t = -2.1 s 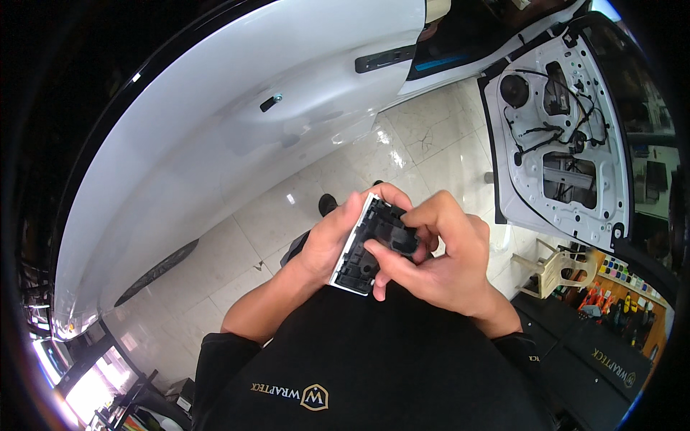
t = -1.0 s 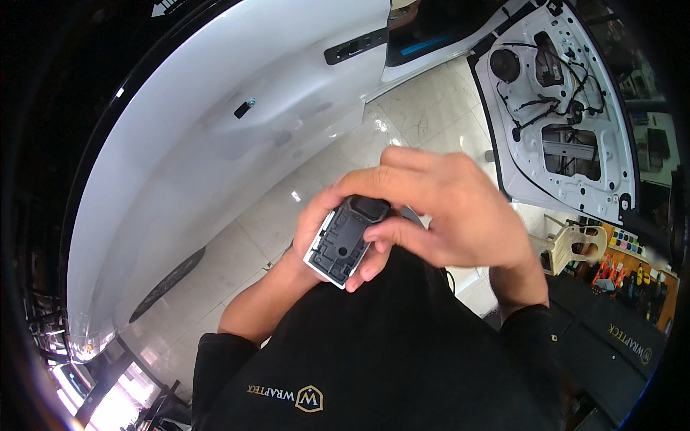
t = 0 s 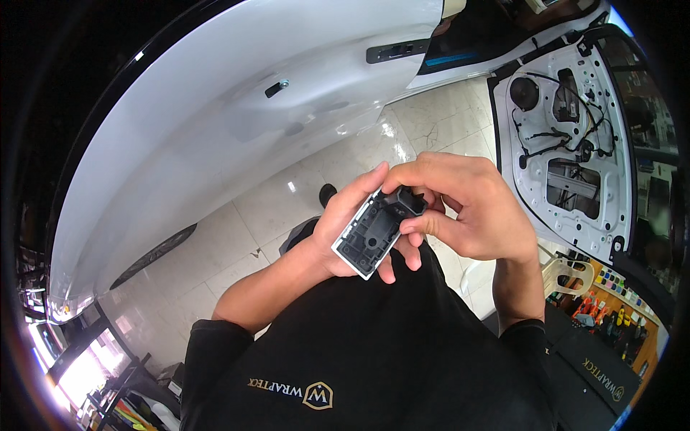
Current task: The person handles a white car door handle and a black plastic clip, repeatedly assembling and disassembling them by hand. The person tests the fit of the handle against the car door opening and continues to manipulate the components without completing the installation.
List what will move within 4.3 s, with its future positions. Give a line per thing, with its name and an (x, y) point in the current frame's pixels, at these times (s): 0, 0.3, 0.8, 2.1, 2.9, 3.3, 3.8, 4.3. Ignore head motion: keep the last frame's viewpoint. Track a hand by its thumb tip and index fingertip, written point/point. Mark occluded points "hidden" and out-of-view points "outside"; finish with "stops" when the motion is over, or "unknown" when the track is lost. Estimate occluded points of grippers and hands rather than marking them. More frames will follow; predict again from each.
white door handle cover: (353, 232) (353, 229) (363, 239) (376, 255) (381, 220) (377, 218) (366, 214) (358, 225)
black plastic handle backing clip: (377, 230) (376, 230) (381, 240) (394, 257) (398, 223) (393, 222) (382, 229) (373, 254)
left hand: (371, 158)/(424, 200) (378, 160)/(424, 206) (387, 173)/(418, 209) (401, 190)/(427, 219) (375, 164)/(414, 184) (359, 160)/(408, 182) (343, 181)/(397, 184) (293, 260)/(387, 203)
right hand: (408, 225)/(393, 188) (406, 225)/(390, 189) (427, 239)/(401, 212) (442, 257)/(417, 231) (369, 270)/(396, 242) (366, 273)/(386, 250) (361, 281)/(375, 259) (363, 282)/(375, 280)

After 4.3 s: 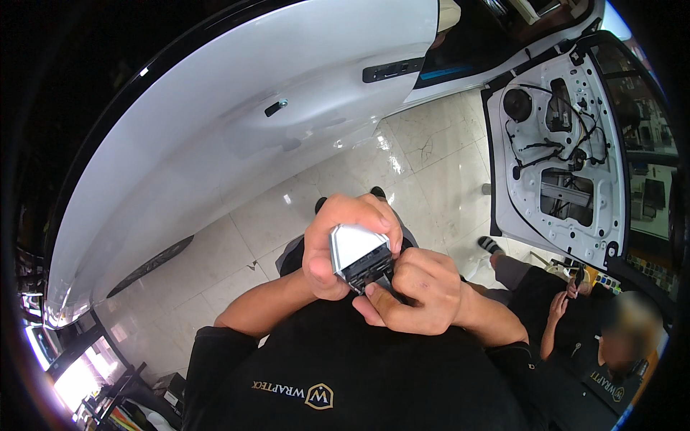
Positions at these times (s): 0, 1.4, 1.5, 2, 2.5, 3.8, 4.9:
white door handle cover: (356, 246) (371, 227) (368, 222) (367, 235) (370, 233) (454, 136) (501, 143)
black plastic handle backing clip: (369, 272) (387, 229) (384, 219) (380, 226) (381, 224) (493, 132) (508, 152)
left hand: (296, 279)/(382, 225) (374, 190)/(394, 190) (363, 173)/(390, 189) (360, 172)/(384, 198) (369, 174)/(393, 194) (442, 99)/(468, 108) (485, 106)/(495, 129)
right hand: (360, 297)/(371, 295) (362, 265)/(384, 246) (354, 257)/(379, 226) (365, 241)/(374, 218) (367, 233)/(374, 213) (511, 162)/(511, 142) (533, 171)/(527, 152)

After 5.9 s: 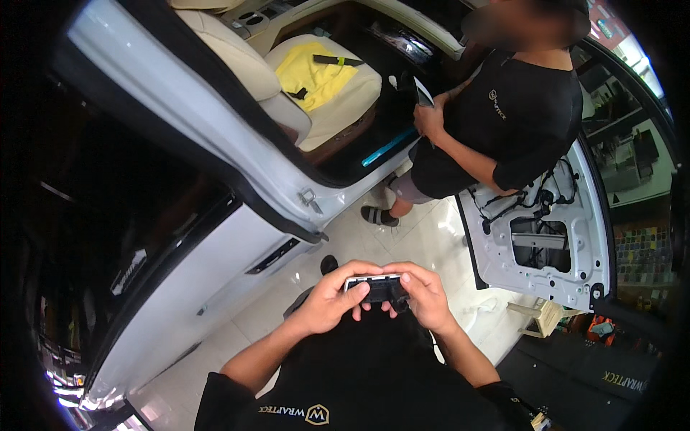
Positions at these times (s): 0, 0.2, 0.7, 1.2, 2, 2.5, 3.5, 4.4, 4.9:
white door handle cover: (372, 280) (374, 263) (366, 200) (345, 158) (271, 168) (271, 161) (259, 151) (242, 163) (258, 158)
black plastic handle backing clip: (381, 292) (381, 274) (378, 209) (356, 161) (290, 175) (298, 163) (277, 157) (261, 173) (275, 166)
black plastic clip with square socket: (298, 94) (298, 94) (298, 94) (298, 94) (298, 94) (298, 94) (334, 64) (330, 79) (343, 73)
left hand: (365, 287)/(380, 273) (359, 268)/(376, 257) (366, 210)/(368, 194) (341, 174)/(326, 165) (281, 195)/(240, 163) (283, 180)/(249, 161) (273, 165)/(239, 159) (257, 185)/(227, 169) (274, 179)/(239, 171)
right hand: (403, 276)/(381, 272) (406, 260)/(382, 257) (398, 188)/(374, 193) (369, 141)/(343, 144) (318, 112)/(296, 123) (309, 94)/(314, 93) (338, 70)/(350, 55) (339, 84)/(334, 87) (364, 75)/(350, 75)

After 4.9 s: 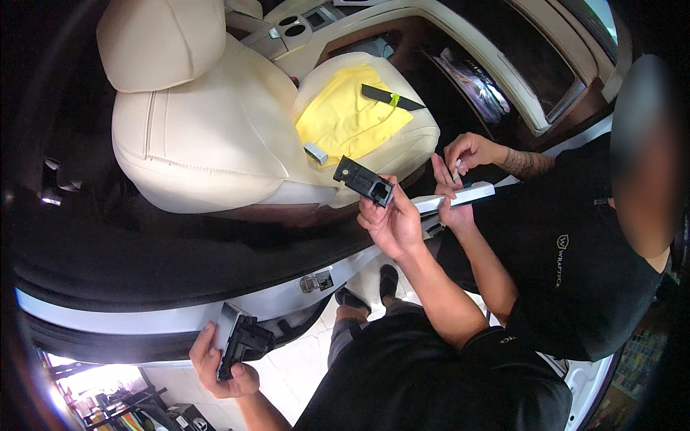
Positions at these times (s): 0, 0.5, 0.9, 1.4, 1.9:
black plastic clip with square socket: (363, 181) (354, 188) (353, 202) (344, 205) (344, 208)
left hand: (236, 369)/(209, 347) (227, 365)/(201, 344) (224, 364)/(200, 341) (225, 361)/(200, 340) (229, 360)/(203, 338)
right hand: (397, 180)/(377, 178) (388, 183)/(369, 185) (384, 192)/(364, 196) (375, 198)/(357, 201) (373, 198)/(354, 204)

